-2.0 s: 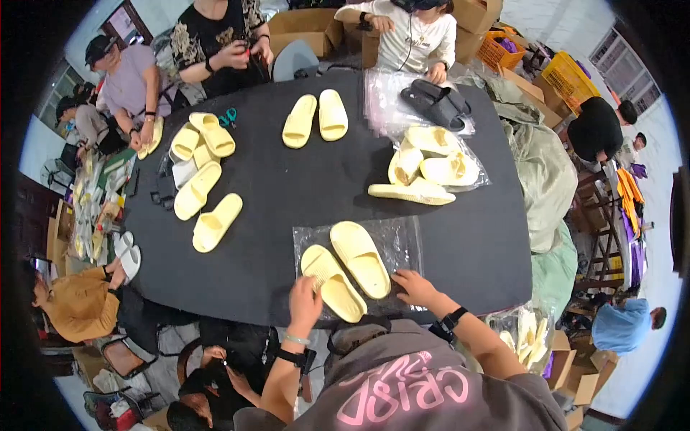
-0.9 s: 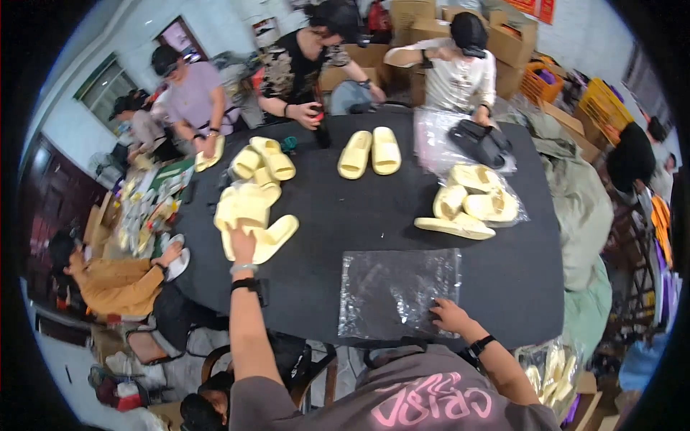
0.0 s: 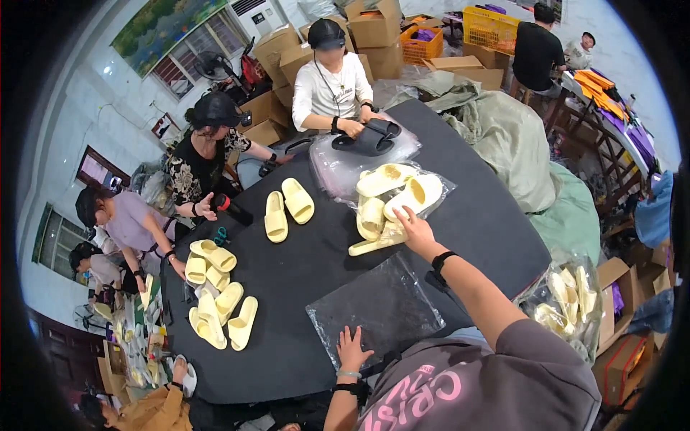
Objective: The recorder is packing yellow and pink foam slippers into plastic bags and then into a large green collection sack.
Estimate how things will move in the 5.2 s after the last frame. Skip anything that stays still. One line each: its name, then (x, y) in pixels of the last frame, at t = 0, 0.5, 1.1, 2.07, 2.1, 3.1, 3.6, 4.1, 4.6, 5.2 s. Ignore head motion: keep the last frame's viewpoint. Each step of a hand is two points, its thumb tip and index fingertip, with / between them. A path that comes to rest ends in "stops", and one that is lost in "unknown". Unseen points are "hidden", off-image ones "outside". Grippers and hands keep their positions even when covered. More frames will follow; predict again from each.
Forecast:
pair of yellow slippers: (374, 228) (379, 243) (364, 320) (261, 324) (256, 319) (218, 343) stops
pair of yellow slippers: (402, 189) (402, 189) (402, 189) (402, 189) (402, 189) (402, 189) (400, 195) (303, 279) (362, 307) (356, 319)
clear plastic bag: (413, 192) (413, 192) (413, 192) (413, 192) (413, 192) (413, 192) (401, 202) (336, 276) (374, 303) (369, 314)
left hand: (373, 353)/(358, 328) (371, 351)/(358, 326) (357, 351)/(348, 339) (268, 328)/(254, 322) (256, 326)/(242, 320) (363, 358)/(344, 328) (365, 358)/(346, 330) (366, 357)/(347, 330) (338, 349)/(328, 340) (342, 364)/(338, 359)
right hand: (408, 239)/(396, 211) (402, 259)/(397, 238) (404, 324)/(395, 311) (425, 321)/(415, 306) (426, 320)/(416, 305) (418, 274)/(404, 249) (416, 223)/(413, 219) (396, 238)/(394, 249) (423, 283)/(425, 275) (421, 289)/(420, 288)

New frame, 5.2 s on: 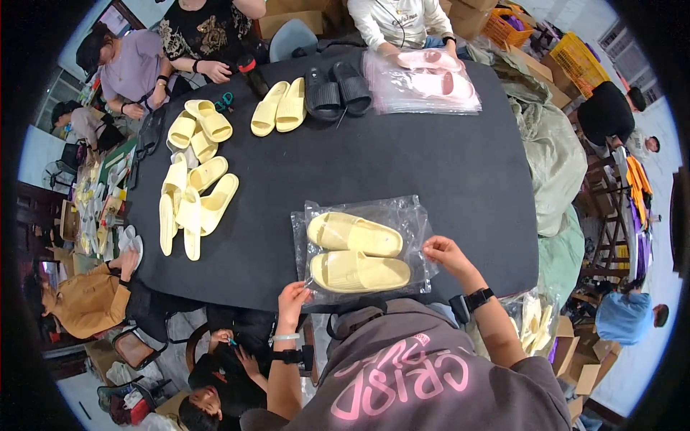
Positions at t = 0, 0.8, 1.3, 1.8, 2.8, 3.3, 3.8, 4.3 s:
pair of yellow slippers: (358, 253) (348, 259) (401, 250) (422, 231) (367, 234) (342, 223) (222, 131) hidden
clear plastic bag: (367, 250) (354, 255) (353, 256) (349, 254) (363, 246) stops
left hand: (308, 291)/(304, 282) (316, 267)/(307, 252) (313, 269)/(307, 258) (316, 261)/(306, 253) (380, 258)/(379, 241) (324, 202)/(320, 191) (218, 159)/(198, 141) (350, 293)/(363, 257)
right hand: (427, 247)/(425, 246) (359, 285)/(347, 271) (407, 266)/(404, 260) (435, 246)/(431, 235) (414, 290)/(406, 280) (413, 286)/(405, 278) (411, 287)/(403, 279) (402, 284)/(399, 274)

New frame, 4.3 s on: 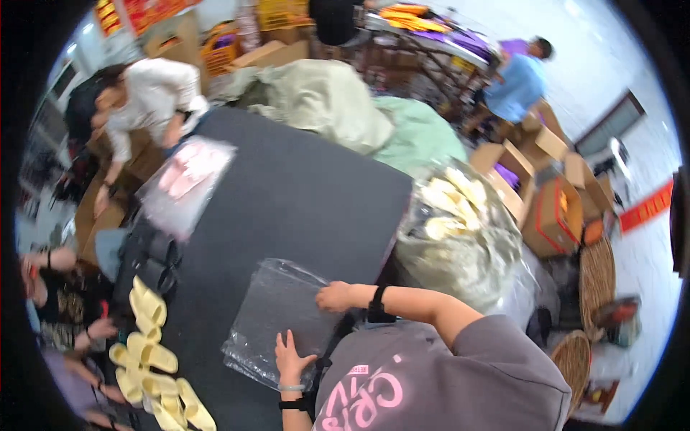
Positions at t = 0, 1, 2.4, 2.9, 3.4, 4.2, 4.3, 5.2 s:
open green woven sack of slippers: (458, 237) (458, 237) (512, 217) (517, 126) (433, 115) (397, 91) (403, 90) (397, 96)
left hand: (314, 358)/(289, 331) (316, 313)/(297, 290) (486, 260)/(486, 259) (479, 191)/(490, 185) (411, 149)/(419, 143) (352, 141)/(358, 131) (352, 138)/(359, 129) (348, 186)/(350, 179)
right hand: (333, 311)/(324, 308) (480, 208)/(484, 199) (602, 208)/(594, 201) unknown

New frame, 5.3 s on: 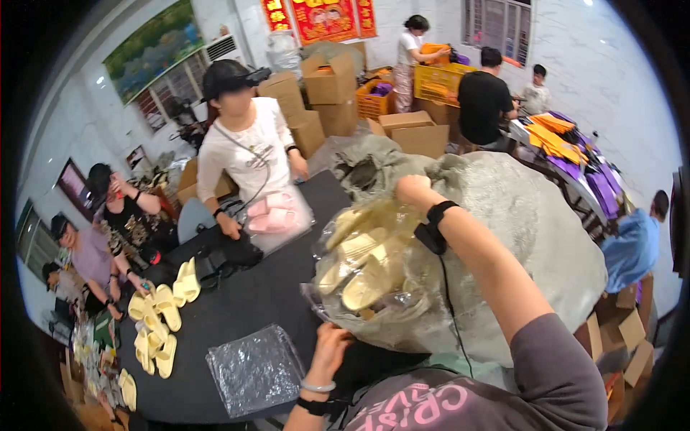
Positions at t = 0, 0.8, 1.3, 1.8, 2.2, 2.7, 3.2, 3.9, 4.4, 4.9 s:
open green woven sack of slippers: (469, 259) (491, 248) (484, 260) (462, 249) (476, 256) (480, 249) (441, 256) (472, 251) (451, 258) (443, 265)
left hand: (342, 327)/(341, 316) (390, 219)/(393, 216) (393, 224)/(395, 224) (390, 229)/(390, 227) (389, 234)/(387, 234) (391, 235)/(390, 239) (333, 256)/(336, 254) (374, 272)/(379, 271) (343, 246)/(342, 238) (364, 240)/(364, 242)
right hand: (404, 193)/(405, 192) (420, 207)/(420, 194) (576, 312)/(585, 305) (577, 290)/(588, 274) (580, 286)/(582, 279) (613, 252)/(614, 248) (552, 237)/(553, 230) (565, 288)/(563, 285) (544, 314)/(554, 301) (400, 255)/(356, 229)

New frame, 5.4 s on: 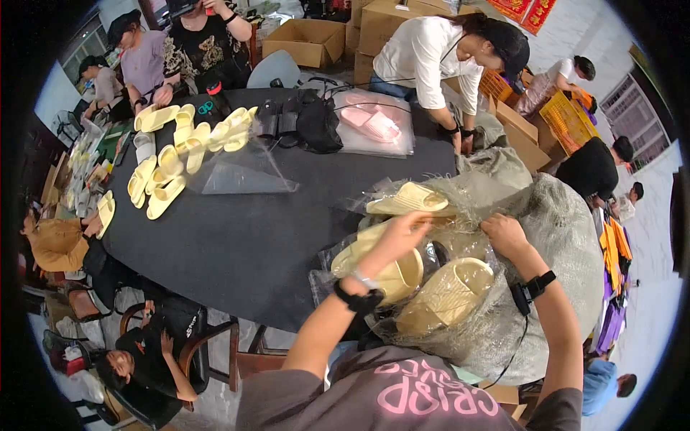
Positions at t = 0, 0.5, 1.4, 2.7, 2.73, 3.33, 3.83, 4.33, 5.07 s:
open green woven sack of slippers: (496, 275) (500, 281) (509, 269) (503, 298) (506, 301) (521, 377) outside outside outside
bagged pair of yellow slippers: (372, 264) (364, 261) (321, 231) (319, 239) stops
left hand: (425, 228)/(427, 218) (360, 306)/(329, 269) (360, 242)/(357, 200) (381, 325)/(381, 321) (384, 333)/(384, 325) (423, 408)/(400, 401) outside/(357, 427) outside (358, 399)/(350, 390)
right hand: (487, 232)/(486, 231) (486, 216)/(494, 218) (486, 225)/(489, 220) (558, 264)/(559, 262) (564, 273)/(565, 272) unknown

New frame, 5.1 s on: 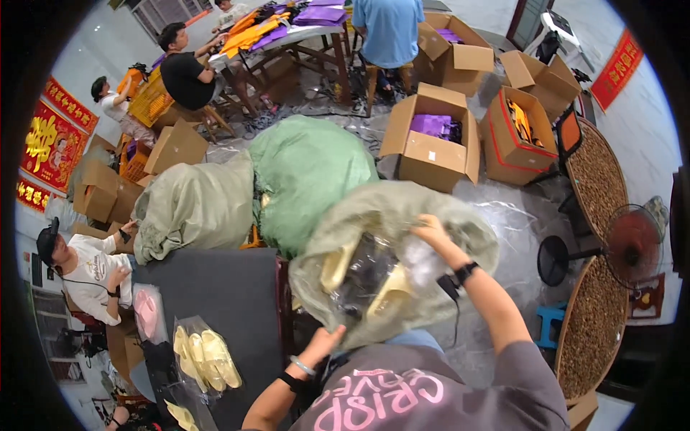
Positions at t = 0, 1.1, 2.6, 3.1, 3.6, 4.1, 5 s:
stack of clear plastic bags: (183, 407) (183, 407) (183, 407) (183, 407) (183, 407) (183, 407) (194, 417)
open green woven sack of slippers: (388, 264) (387, 253) (362, 276) (340, 268) stops
bagged pair of yellow slippers: (187, 351) (187, 351) (187, 351) (187, 351) (187, 351) (187, 362) (200, 363)
gray-green woven sack with black markings: (183, 205) (183, 205) (183, 205) (183, 205) (184, 253) (197, 205) (230, 205)
left hand: (340, 330)/(340, 334) (309, 304)/(303, 296) (265, 322)/(267, 314) (229, 375)/(230, 369) (225, 386)/(219, 382) (226, 371)/(200, 373) (213, 425)/outside
right hand: (409, 230)/(411, 225) (494, 224)/(486, 221) (401, 279)/(408, 275) (215, 243)/(202, 214) (187, 242)/(188, 237) (215, 176)/(219, 161) (287, 223)/(279, 210)

